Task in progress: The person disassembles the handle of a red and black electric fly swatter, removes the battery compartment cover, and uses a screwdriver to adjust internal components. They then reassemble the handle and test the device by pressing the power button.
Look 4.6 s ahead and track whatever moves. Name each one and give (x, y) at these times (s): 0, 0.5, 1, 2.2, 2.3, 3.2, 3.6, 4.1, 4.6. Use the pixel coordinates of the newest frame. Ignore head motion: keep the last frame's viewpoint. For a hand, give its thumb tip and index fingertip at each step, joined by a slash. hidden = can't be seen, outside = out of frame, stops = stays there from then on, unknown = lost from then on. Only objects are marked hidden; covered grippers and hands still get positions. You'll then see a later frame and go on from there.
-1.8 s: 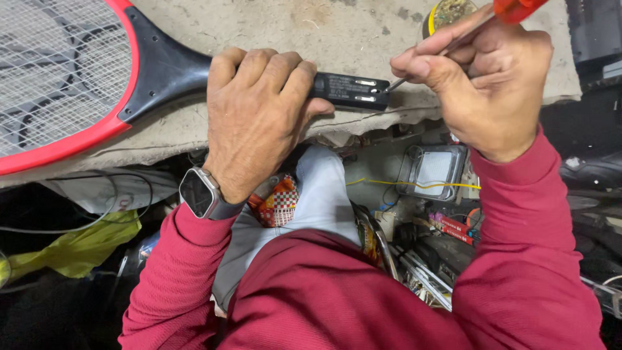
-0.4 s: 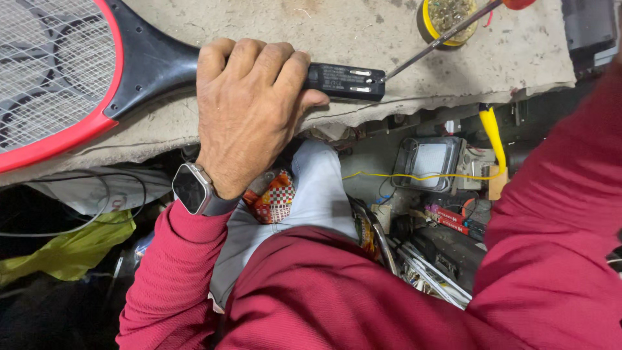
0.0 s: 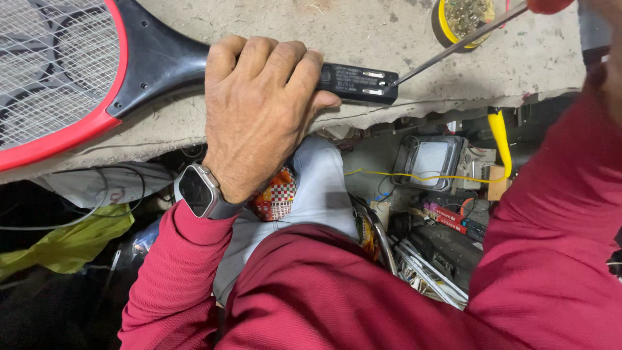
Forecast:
red and black electric fly swatter: (155, 60) (154, 61) (131, 51) (145, 54) (136, 55) (86, 41) (87, 68) (113, 81) (138, 67)
long red-handled screwdriver: (515, 12) (509, 31) (515, 11) outside outside (511, 26) (515, 7) (402, 0) (311, 60)
left hand: (334, 102)/(310, 62) (333, 105)/(310, 56) (243, 94)/(205, 36) (238, 101)/(225, 62) (239, 97)/(226, 58) (257, 94)/(209, 58) (258, 136)/(221, 106) (247, 106)/(214, 73) (264, 104)/(231, 50)
right hand: (511, 34)/(524, 21) (517, 22)/(525, 15) outside outside (328, 7)/outside (486, 43)/(539, 13) (485, 46)/outside (388, 13)/(399, 7) (306, 73)/(321, 20)

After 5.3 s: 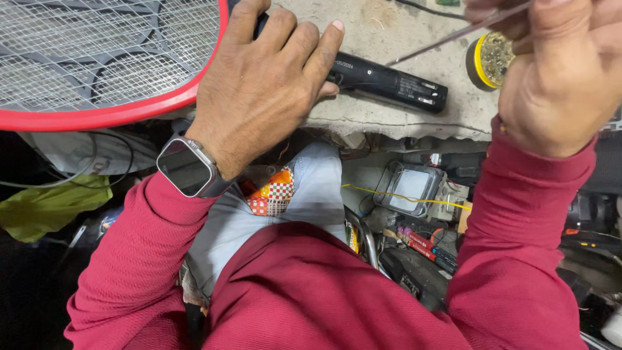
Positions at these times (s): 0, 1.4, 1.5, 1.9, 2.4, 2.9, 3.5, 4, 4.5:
red and black electric fly swatter: (229, 27) outside outside outside (262, 9) (261, 3) (250, 26) (245, 35) (262, 50)
long red-handled screwdriver: (505, 15) (464, 42) (462, 43) (438, 49) (416, 71) (443, 37) outside (485, 4) (481, 0)
small silver screw: (369, 69) (396, 60) (400, 59) (390, 58) (382, 78) (392, 50) (382, 49) (379, 74) (366, 80)
left hand: (335, 94)/(328, 22) (330, 74)/(335, 27) (321, 66)/(330, 32) (336, 63)/(336, 36) (341, 77)/(340, 44) (348, 86)/(341, 39) (352, 70)/(346, 60) (343, 70)/(338, 61) (341, 111)/(343, 96)
right hand: (491, 21)/(498, 16) (449, 33)/(459, 27) (448, 32)/(458, 26) (440, 46)/(452, 38) (440, 42)/(458, 31) (452, 21)/(478, 7) (469, 6)/outside (416, 52)/(421, 45) (414, 41)/(427, 22)

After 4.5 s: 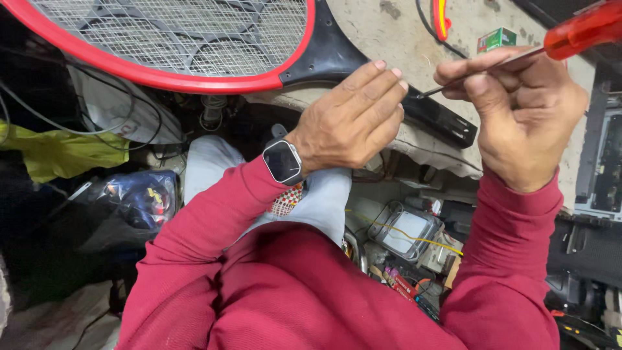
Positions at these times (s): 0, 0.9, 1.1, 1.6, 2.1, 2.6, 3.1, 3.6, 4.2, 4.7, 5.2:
red and black electric fly swatter: (330, 51) (332, 42) (332, 42) (329, 40) (327, 40) (318, 47) (321, 36) (317, 38) (317, 32) stops
long red-handled screwdriver: (535, 52) (507, 70) (516, 63) (525, 57) (499, 64) (477, 58) (508, 55) (497, 75) (561, 65) (495, 73) (503, 48)
small silver screw: (419, 96) hidden hidden hidden hidden (424, 86) (434, 88) (444, 91) (377, 89) hidden hidden
left hand: (384, 121)/(390, 108) (388, 121)/(391, 104) (387, 120)/(389, 105) (384, 123)/(385, 110) (383, 125)/(388, 111) (308, 132)/(295, 127) (381, 82)/(400, 66) (371, 81)/(390, 70) (378, 91)/(376, 48) (378, 65)/(390, 37) unknown
right hand: (468, 74)/(482, 61) (470, 73)/(482, 69) (459, 78)/(476, 69) (450, 77)/(469, 65) (467, 62)/(476, 65) (509, 46)/(505, 43) (471, 52)/(479, 56) (545, 51)/(540, 55) (521, 72)/(548, 60) (528, 49)/(553, 43) (473, 57)/(487, 60)

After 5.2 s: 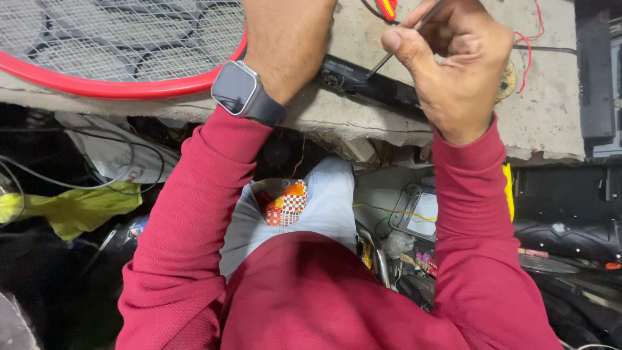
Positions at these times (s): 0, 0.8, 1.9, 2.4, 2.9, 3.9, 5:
red and black electric fly swatter: (239, 29) (239, 29) (239, 29) (239, 29) (239, 29) (239, 29) (257, 56)
long red-handled screwdriver: (430, 15) (416, 24) (419, 30) (407, 32) (416, 28) (424, 44) (523, 75)
right hand: (403, 31)/(419, 30) (537, 0)/outside unknown

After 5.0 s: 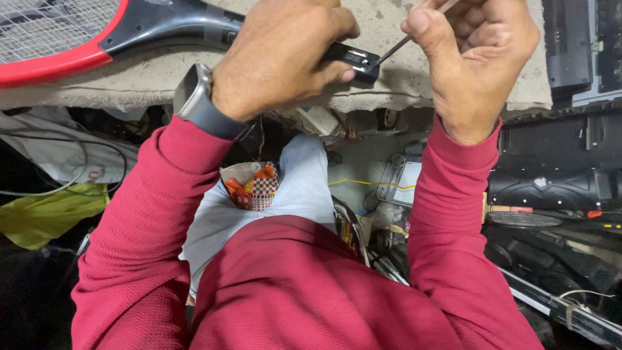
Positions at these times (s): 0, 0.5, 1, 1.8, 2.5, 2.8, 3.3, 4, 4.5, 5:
red and black electric fly swatter: (151, 19) (146, 19) (151, 17) (153, 10) (149, 18) (145, 25) (141, 27) (145, 27) (131, 40) (98, 54)
long red-handled screwdriver: (445, 7) (435, 7) outside outside outside outside (404, 32) (450, 44) (361, 2) (361, 2)
left hand: (352, 76)/(349, 36) (388, 55)/(379, 48) (388, 58)/(380, 54) (399, 61)/(393, 48) (395, 60)/outside (389, 63)/outside (384, 60)/(374, 18) (367, 21)/outside (323, 132)/(332, 124) (346, 93)/(346, 47)
right hand: (424, 13)/(441, 7) (422, 12)/(425, 18) outside outside (422, 3)/outside (416, 22)/(439, 1) (409, 30)/(422, 15) outside/(447, 0) (361, 76)/(362, 44) (362, 100)/(359, 52)

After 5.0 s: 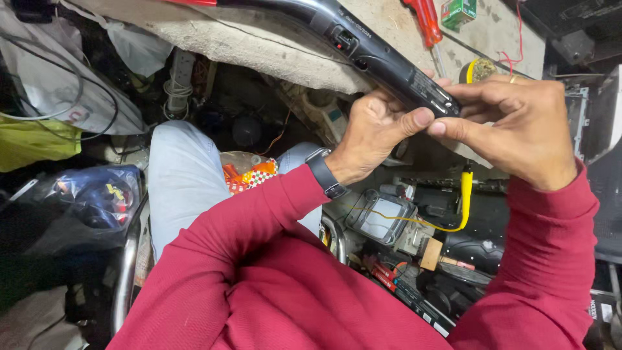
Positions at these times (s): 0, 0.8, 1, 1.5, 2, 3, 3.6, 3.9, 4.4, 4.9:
red and black electric fly swatter: (272, 4) outside outside outside outside outside outside outside outside outside
small red button cap: hidden hidden hidden hidden hidden (432, 23) (421, 30) (402, 28) (402, 23) (406, 21)
left hand: (424, 115)/(428, 79) (426, 126)/(428, 95) (418, 133)/(423, 99) (405, 129)/(408, 94) (433, 122)/(435, 94) (463, 79)/(454, 54) (465, 77)/(453, 46) (461, 70)/(453, 57) (463, 68)/(456, 56) (468, 68)/(457, 45)
right hand: (436, 126)/(445, 86) (439, 125)/(455, 93) (469, 45)/(475, 23) (435, 10)/outside outside (442, 46)/(447, 32) (421, 41)/(426, 19) (408, 45)/(412, 20) (402, 33)/(413, 18) (413, 33)/(417, 21)

